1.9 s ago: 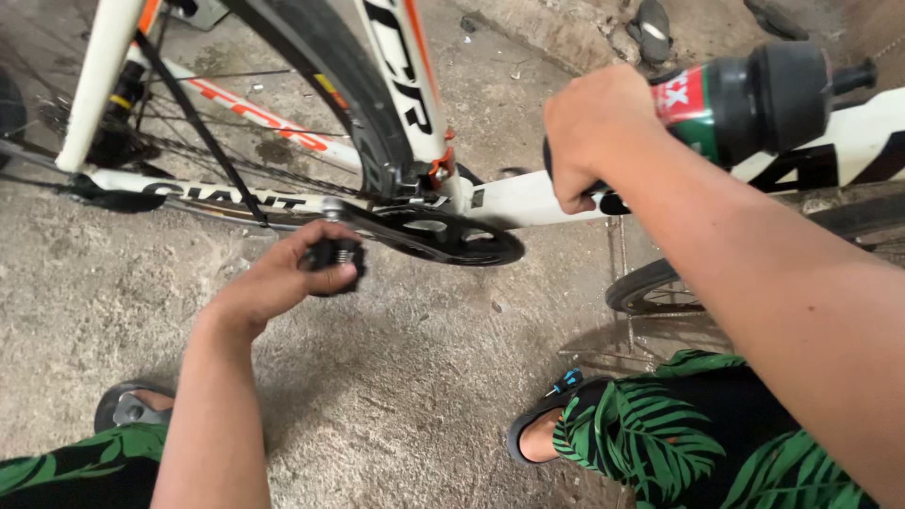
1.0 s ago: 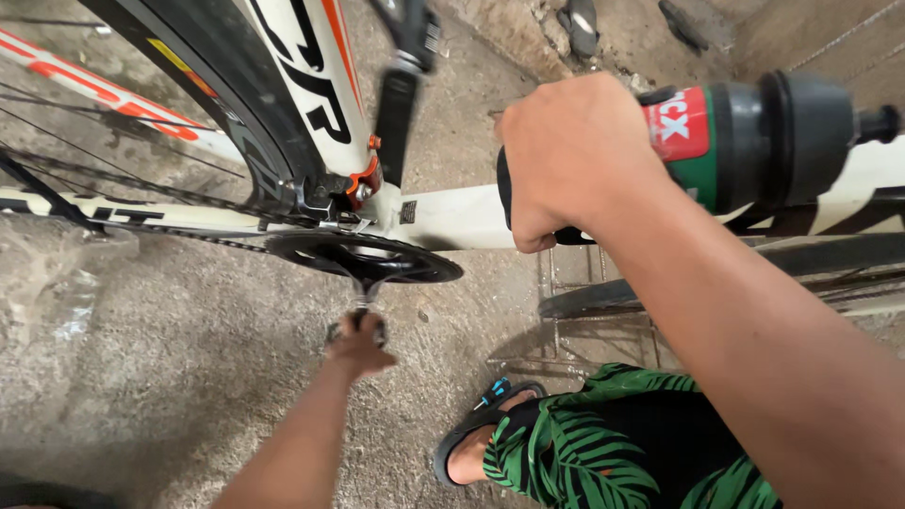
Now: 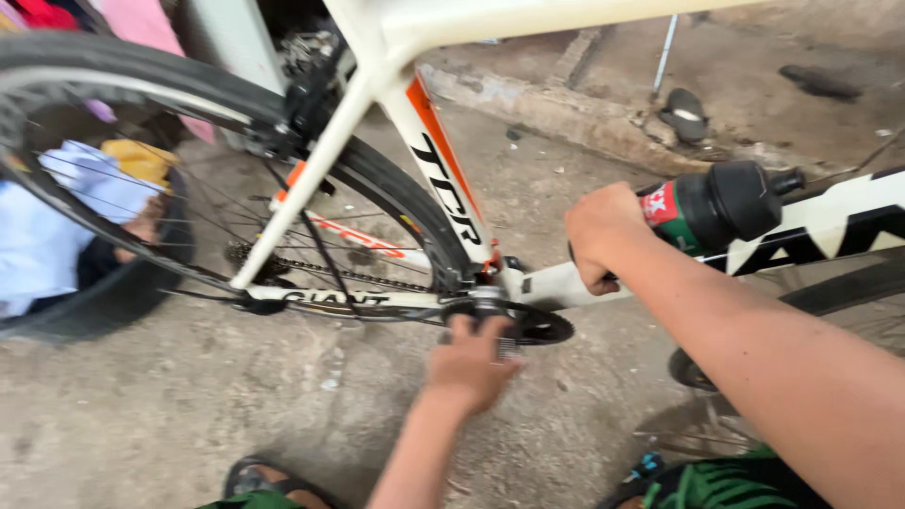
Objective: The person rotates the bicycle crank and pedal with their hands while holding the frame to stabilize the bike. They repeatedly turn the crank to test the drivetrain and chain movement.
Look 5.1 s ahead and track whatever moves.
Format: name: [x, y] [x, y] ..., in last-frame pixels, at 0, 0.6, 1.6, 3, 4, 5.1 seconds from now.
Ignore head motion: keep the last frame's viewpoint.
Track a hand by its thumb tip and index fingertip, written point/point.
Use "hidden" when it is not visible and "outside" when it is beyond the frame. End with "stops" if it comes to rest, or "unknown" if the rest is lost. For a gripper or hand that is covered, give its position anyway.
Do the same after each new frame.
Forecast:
black bicycle crank with pedal: [488, 314] [430, 334] [475, 350] [425, 327] [506, 313] [479, 322]
left hand: [518, 367]/[499, 327] [415, 398]/[400, 348] [505, 434]/[484, 388] [412, 371]/[402, 365] [552, 385]/[546, 364] [335, 178]/[304, 187]
right hand: [623, 280]/[605, 260] [615, 284]/[595, 261] [602, 279]/[586, 255] [600, 271]/[584, 251] [605, 280]/[589, 254] [471, 369]/[483, 362]

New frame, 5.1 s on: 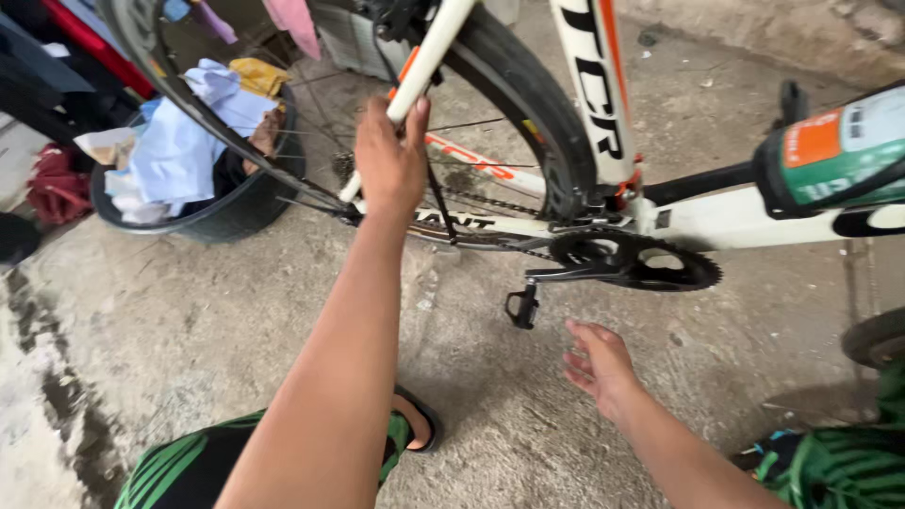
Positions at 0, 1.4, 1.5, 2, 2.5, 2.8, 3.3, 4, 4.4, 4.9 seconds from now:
black bicycle crank with pedal: [577, 273] [680, 310] [709, 306] [541, 254] [571, 272] [576, 273] [633, 281] [558, 262] [623, 286] [635, 291]
left hand: [425, 95]/[391, 106] [412, 129]/[390, 139] [413, 128]/[391, 135] [402, 126]/[383, 128] [409, 130]/[388, 129] [414, 128]/[396, 127] [406, 130]/[388, 128] [405, 134]/[384, 128] stops
right hand: [562, 323]/[576, 317] [759, 354]/[718, 324] [790, 327]/[743, 310] [549, 367]/[553, 327] [561, 280]/[523, 274] [582, 313]/[529, 304] [678, 302]/[620, 289] [527, 354]/[532, 304] [596, 307]/[550, 312] [685, 331]/[632, 314]

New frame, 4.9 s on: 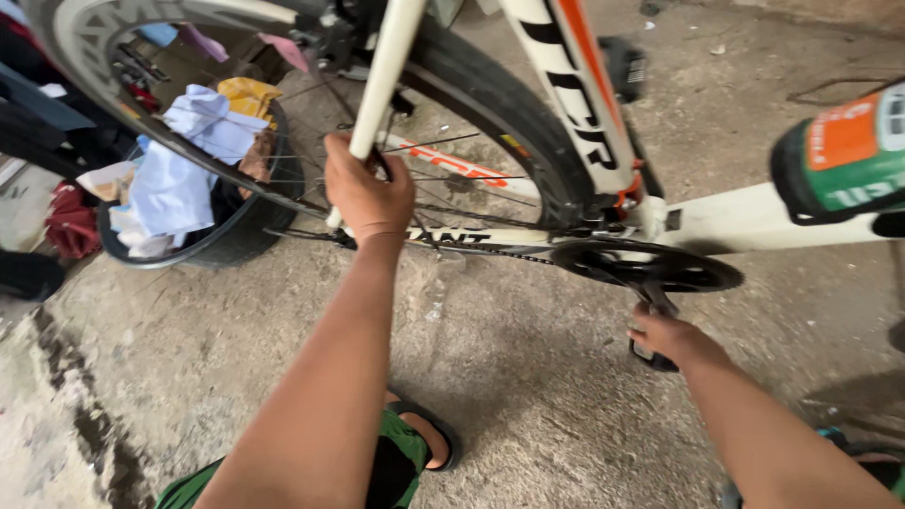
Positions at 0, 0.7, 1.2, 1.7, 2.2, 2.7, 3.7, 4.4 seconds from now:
black bicycle crank with pedal: [651, 290] [714, 294] [554, 267] [606, 291] [712, 295] [581, 273] [579, 285] [719, 293]
left hand: [383, 156]/[358, 151] [371, 154]/[347, 151] [378, 157]/[350, 151] [397, 163]/[371, 158] [384, 164]/[359, 157] [391, 164]/[365, 158] [388, 161]/[363, 155] [364, 153]/[339, 149]
right hand: [709, 328]/[651, 312] [818, 375]/[790, 347] [523, 319]/[497, 321] [660, 372]/[621, 320] outside/[897, 302] [470, 358]/[501, 313] [536, 316]/[542, 311] [841, 350]/[816, 346]

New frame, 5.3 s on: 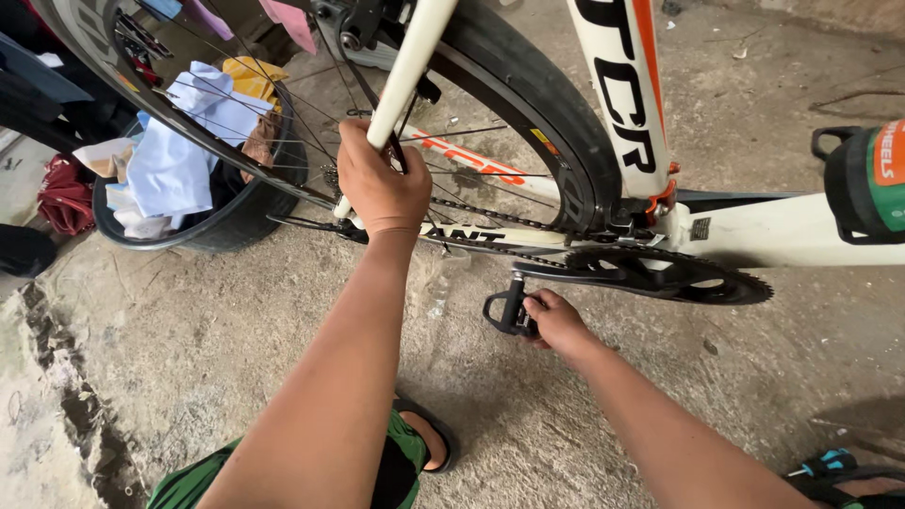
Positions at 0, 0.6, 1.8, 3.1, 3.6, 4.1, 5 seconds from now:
black bicycle crank with pedal: [573, 277] [596, 286] [725, 296] [677, 297] [727, 292] [551, 268] [670, 304]
left hand: [402, 146]/[376, 134] [399, 149]/[373, 136] [389, 142]/[362, 128] [384, 134]/[355, 122] [381, 137]/[357, 128] [388, 145]/[363, 129] [389, 146]/[363, 130]
right hand: [526, 299]/[522, 304] [551, 320]/[551, 317] [802, 350]/[845, 357] [698, 355]/[707, 355] [814, 354]/[834, 346] [520, 300]/[529, 281] [703, 378]/[704, 359]

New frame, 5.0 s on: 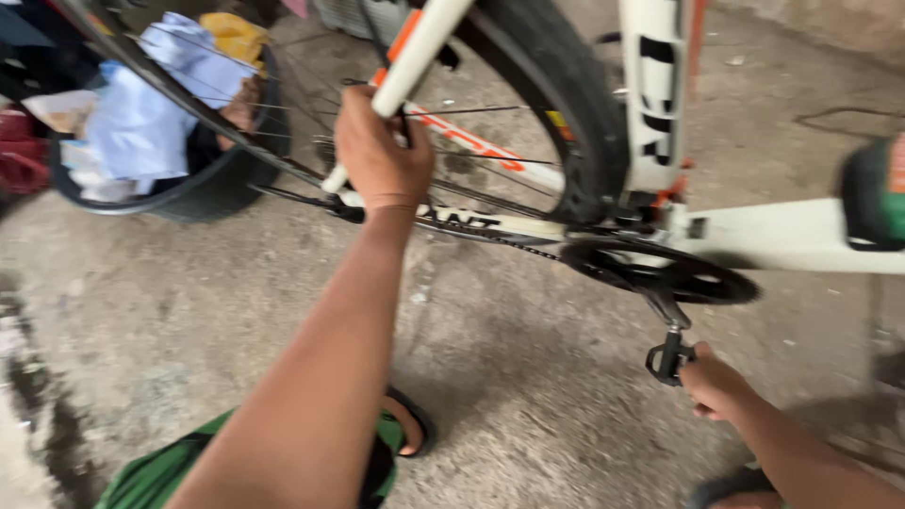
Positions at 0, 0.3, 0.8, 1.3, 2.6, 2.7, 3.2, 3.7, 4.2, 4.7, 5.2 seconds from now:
black bicycle crank with pedal: [662, 300] [726, 314] [597, 261] [579, 273] [564, 261] [551, 264] [586, 282] [656, 301] [723, 294] [601, 262] [582, 278]
left hand: [406, 118]/[382, 97] [399, 118]/[378, 98] [402, 115]/[380, 97] [404, 115]/[380, 97] [397, 125]/[372, 104] [400, 125]/[376, 108] [400, 127]/[376, 110] [400, 125]/[374, 103] [390, 131]/[372, 107] [394, 127]/[371, 105] [395, 123]/[371, 104]
right hand: [688, 372]/[689, 354] [807, 395]/[821, 379] [600, 309]/[586, 273] [532, 312]/[549, 291] [524, 290]/[547, 254] [517, 305]/[535, 280] [542, 323]/[545, 312] [667, 361]/[670, 360] [739, 352]/[791, 353] [548, 293]/[582, 291] [530, 313]/[546, 313]

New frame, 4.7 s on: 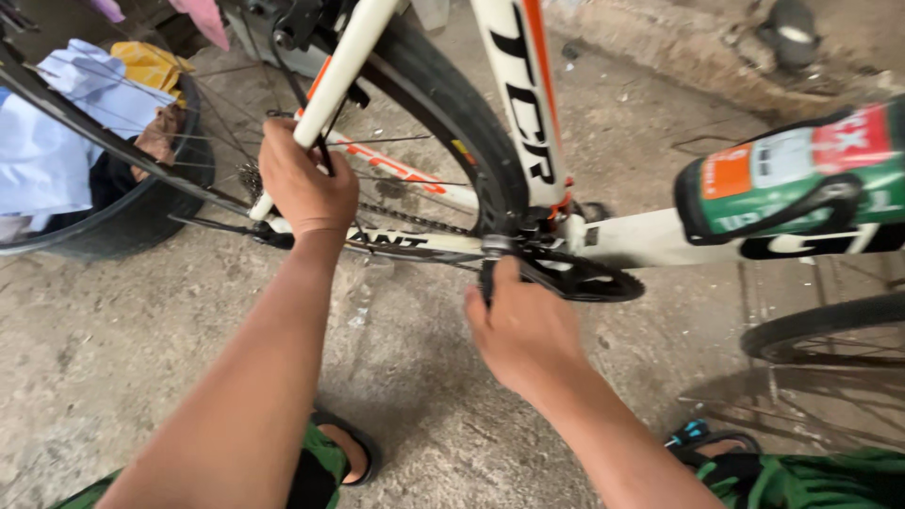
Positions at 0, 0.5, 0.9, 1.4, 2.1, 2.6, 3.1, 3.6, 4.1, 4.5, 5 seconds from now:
black bicycle crank with pedal: [520, 262] [520, 284] [586, 297] [612, 286] [565, 275] [544, 273] [594, 288] [629, 282] [544, 286] [491, 268] [496, 270]
left hand: [326, 151]/[302, 132] [327, 148]/[302, 131] [325, 145]/[299, 126] [350, 181]/[277, 142] outside outside/[553, 4] outside/[561, 14] [554, 20]/[465, 3] [526, 304]/[491, 266] [464, 321]/[445, 276] [492, 345]/[468, 291]
right hand: [476, 293]/[507, 289] [475, 322]/[491, 321] [604, 349]/[612, 352] [679, 330]/[684, 325] [446, 300]/[445, 286] [483, 305]/[482, 303] [612, 344]/[619, 341] [708, 328]/[718, 309] [502, 324]/[494, 321] [594, 372]/[574, 317] [662, 269]/[647, 202]

